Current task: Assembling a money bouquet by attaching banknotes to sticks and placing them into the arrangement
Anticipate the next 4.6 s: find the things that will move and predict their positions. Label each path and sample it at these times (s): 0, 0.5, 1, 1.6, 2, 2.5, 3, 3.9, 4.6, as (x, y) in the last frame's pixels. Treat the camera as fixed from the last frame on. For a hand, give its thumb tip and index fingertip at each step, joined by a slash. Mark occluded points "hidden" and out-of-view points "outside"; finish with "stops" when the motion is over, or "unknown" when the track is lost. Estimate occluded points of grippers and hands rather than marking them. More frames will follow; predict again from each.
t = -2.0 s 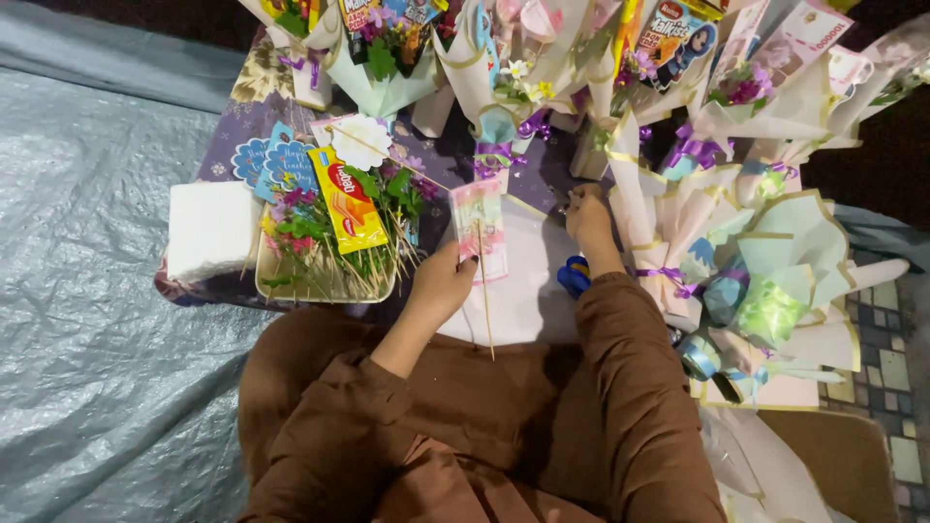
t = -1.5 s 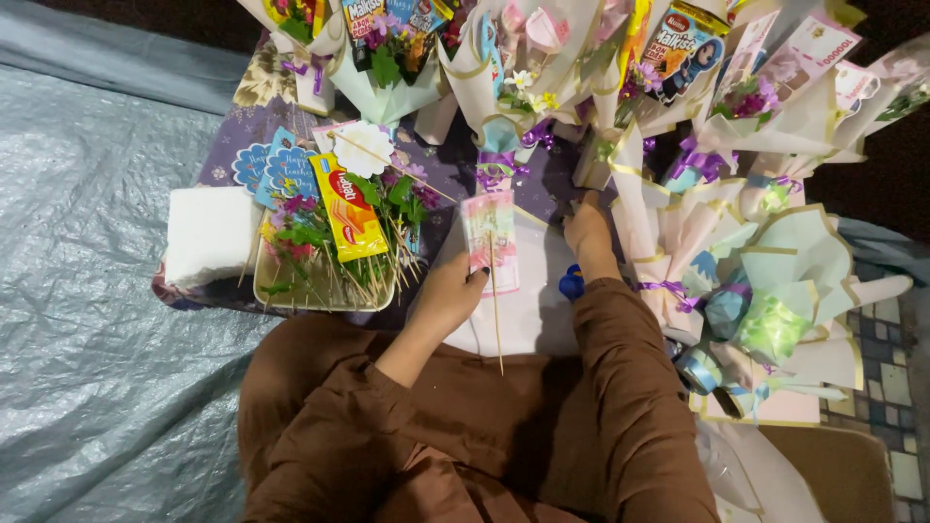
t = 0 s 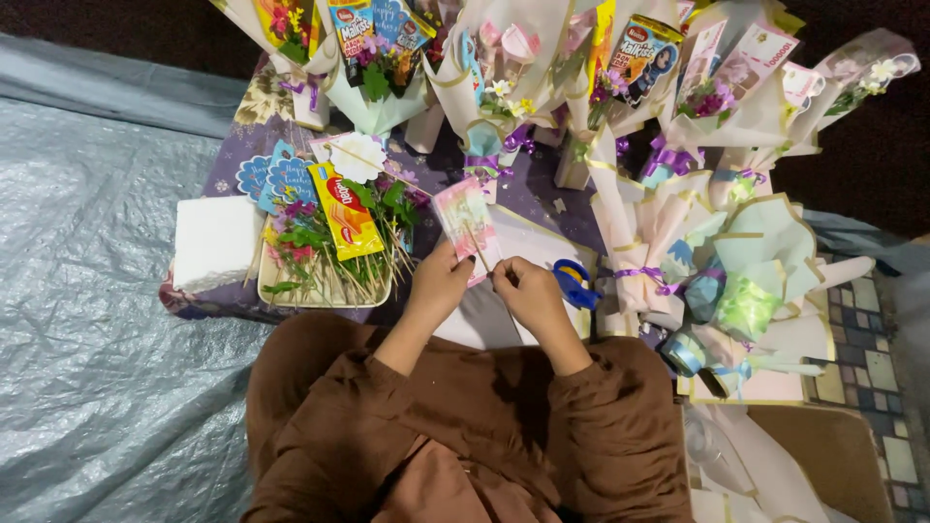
pink banknote in clear sleeve: (466, 227) (447, 214) (456, 224) (474, 238) (467, 235) (475, 240) (466, 256) (466, 259) (473, 272)
wooden skewer: (493, 282) (505, 283) (516, 283) hidden hidden hidden hidden hidden hidden
left hand: (475, 265)/(471, 252) (459, 252)/(452, 234) (463, 246)/(461, 245) (475, 268)/(478, 256) (469, 263)/(478, 254) (473, 256)/(480, 251) (465, 242)/(467, 245) (463, 242)/(466, 237) (472, 250)/(472, 259)
right hand: (499, 279)/(499, 283) (507, 283)/(505, 280) (517, 269)/(517, 268) (482, 252)/(484, 223) (478, 254)/(470, 240) (479, 254)/(480, 225) (470, 270)/(473, 241) (473, 261)/(470, 240) (478, 257)/(477, 254)

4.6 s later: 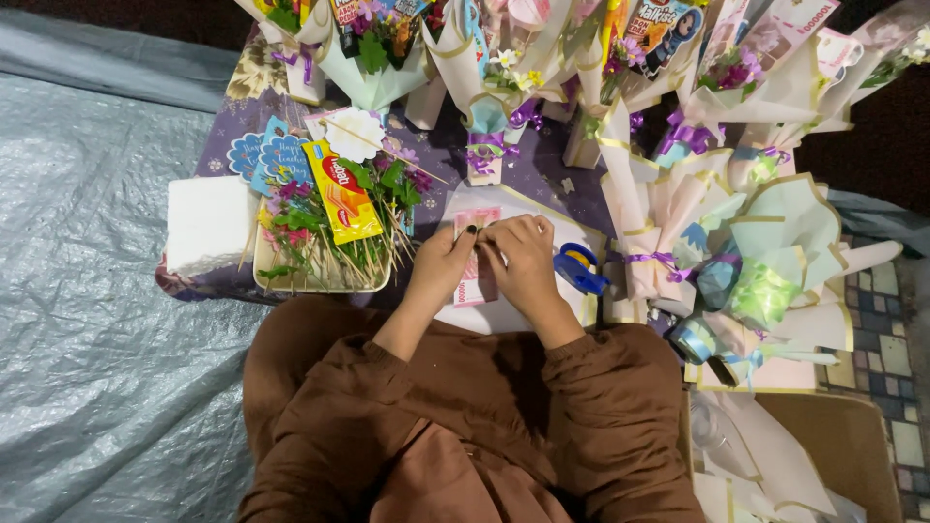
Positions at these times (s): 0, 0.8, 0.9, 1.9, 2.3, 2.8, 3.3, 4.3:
right hand: (481, 242)/(479, 239) (476, 254)/(481, 250) (479, 254)/(482, 249) (474, 252)/(472, 251) (474, 254)/(474, 252) (473, 251)/(471, 225) (475, 254)/(467, 253) (479, 261)/(475, 261)

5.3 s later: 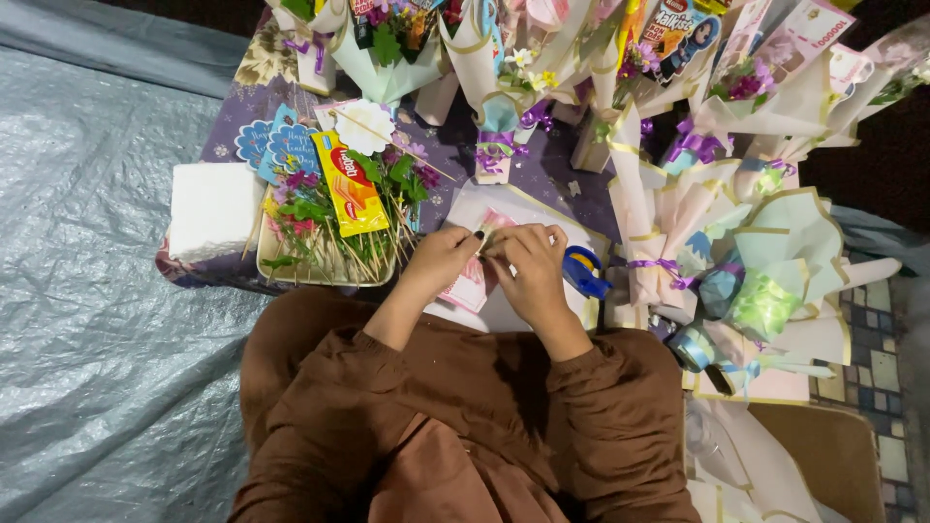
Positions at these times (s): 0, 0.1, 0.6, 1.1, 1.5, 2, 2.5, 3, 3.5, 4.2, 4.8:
pink banknote in clear sleeve: (475, 263) (474, 263) (474, 263) (475, 262) (484, 249) (493, 250) (495, 248) (489, 242) (492, 243) (489, 243) (480, 238)
left hand: (480, 242)/(481, 251) (476, 239)/(478, 247) (473, 239)/(476, 243) (473, 239)/(480, 241) (478, 235)/(482, 242) (485, 237)/(483, 243) (493, 253)/(490, 252) (493, 246)/(484, 259) (492, 239)/(485, 253) (484, 232)/(481, 230) (466, 220)/(460, 219)
right hand: (484, 257)/(489, 253) (485, 257)/(486, 257) (487, 251)/(479, 257) (490, 259)/(486, 256) (504, 247)/(497, 239) (542, 231)/(535, 216) (500, 244)/(514, 242) (497, 249)/(504, 250) (505, 252)/(507, 252) (519, 236)/(519, 241) (548, 227)/(545, 232)

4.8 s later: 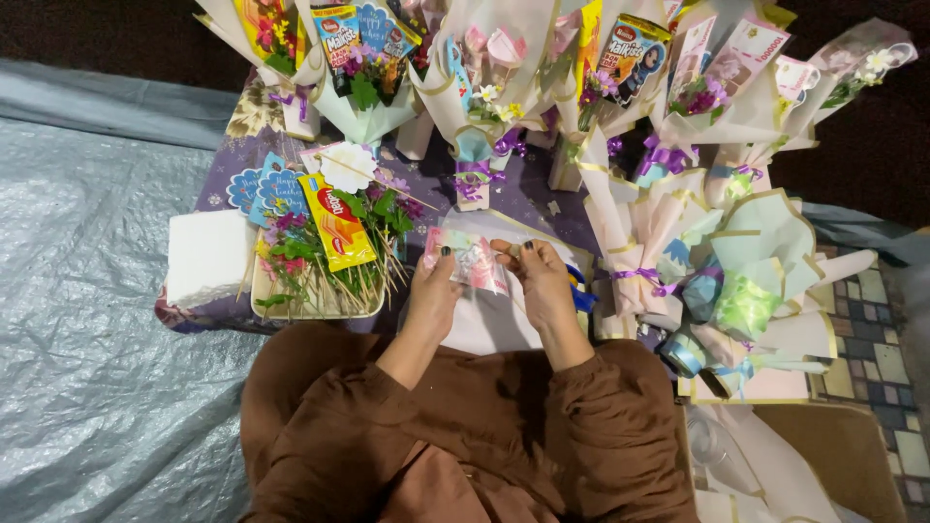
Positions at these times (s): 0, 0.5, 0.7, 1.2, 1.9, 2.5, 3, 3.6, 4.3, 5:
pink banknote in clear sleeve: (466, 260) (463, 265) (464, 267) (484, 288) (483, 283) (479, 275) (487, 285) (493, 281) (499, 299) (492, 291)
left hand: (451, 244)/(446, 244) (442, 259)/(437, 251) (442, 261)/(437, 253) (475, 274)/(472, 275) (469, 270)/(467, 271) (467, 262)/(461, 257) (480, 272)/(478, 272) (467, 268)/(471, 274) (480, 289)/(485, 287) (480, 268)/(476, 259)
right hand: (528, 245)/(525, 250) (532, 234)/(529, 239) (581, 205)/(576, 209) (550, 217)/(555, 215) (559, 228)/(562, 230) (544, 223)/(537, 211) (504, 297)/(503, 288) (515, 286)/(509, 279) (510, 274)/(509, 275) (503, 284)/(509, 296)

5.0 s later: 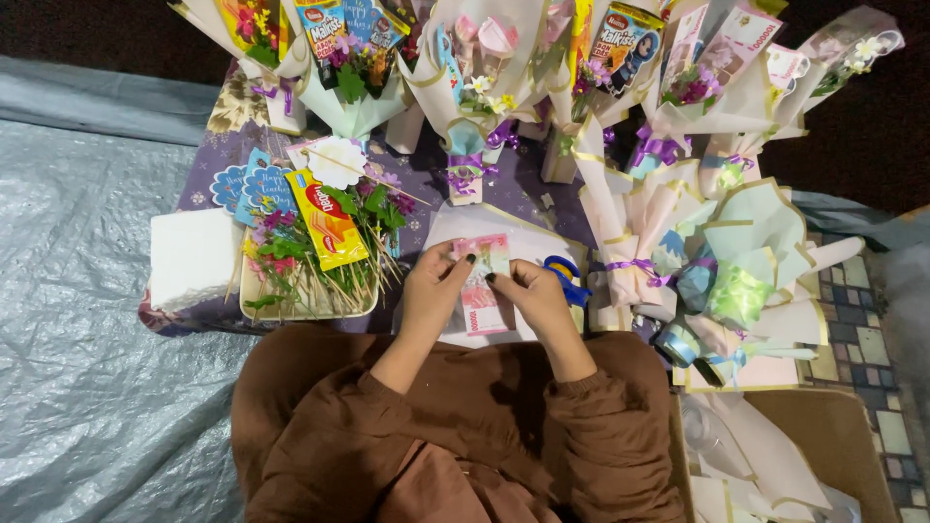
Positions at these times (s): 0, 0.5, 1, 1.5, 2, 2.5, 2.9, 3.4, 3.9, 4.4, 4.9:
pink banknote in clear sleeve: (484, 285) (498, 272) (478, 268) (468, 266) (468, 263) (475, 268) (472, 291) (468, 297) (468, 297) (468, 297) (473, 291)
left hand: (472, 262)/(468, 253) (489, 289)/(488, 295) (473, 267)/(471, 280) (461, 264)/(463, 277) (461, 263)/(462, 277) (466, 267)/(468, 278) (478, 306)/(468, 294) (273, 351)/(251, 359) (256, 340)/(258, 339) (257, 398)/(274, 366) (381, 338)/(376, 324)
right hand: (495, 277)/(502, 289) (512, 262)/(511, 275) (496, 268)/(504, 242) (479, 277)/(473, 266) (477, 278)/(475, 270) (481, 276)/(480, 274) (482, 284)/(486, 280) (493, 292)/(496, 291) (497, 308)/(501, 306) (483, 329)/(499, 319) (502, 317)/(511, 312)

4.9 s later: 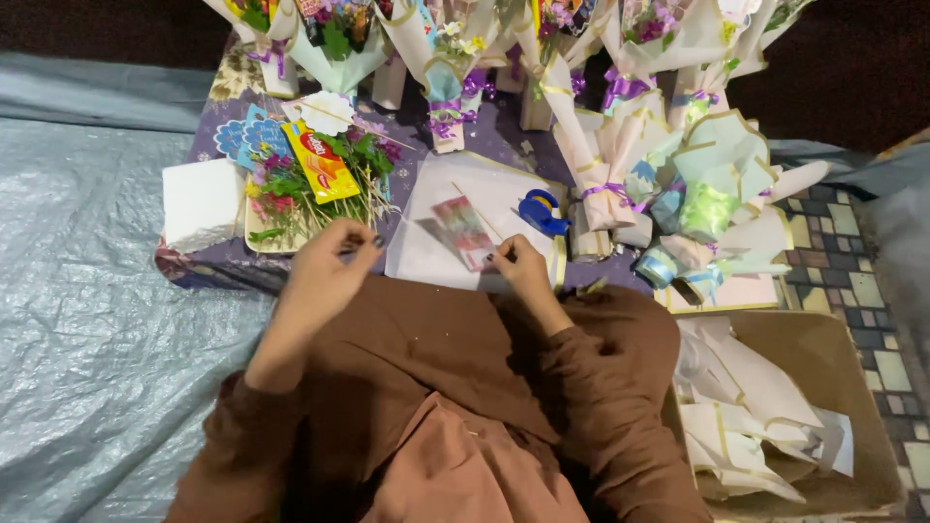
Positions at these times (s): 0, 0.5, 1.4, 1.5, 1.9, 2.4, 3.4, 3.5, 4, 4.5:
pink banknote in clear sleeve: (465, 234) (459, 186) (458, 143) (456, 144) (458, 137) (456, 136) (457, 150) (459, 150) (462, 159) (461, 162)
left hand: (381, 253)/(377, 242) (467, 195)/(453, 209) (458, 154)/(459, 176) (457, 150)/(458, 176) (456, 145)/(457, 176) (455, 139)/(458, 167) (470, 187)/(469, 164) (466, 188)/(464, 160) (473, 184)/(469, 176) (470, 183)/(472, 183)
right hand: (493, 258)/(501, 254) (483, 219)/(493, 207) (468, 160)/(462, 138) (467, 163)/(462, 143) (466, 164)/(462, 151) (467, 171)/(464, 148) (468, 169)/(467, 152) (467, 168)/(466, 154) (476, 160)/(476, 156) (479, 170)/(478, 162)

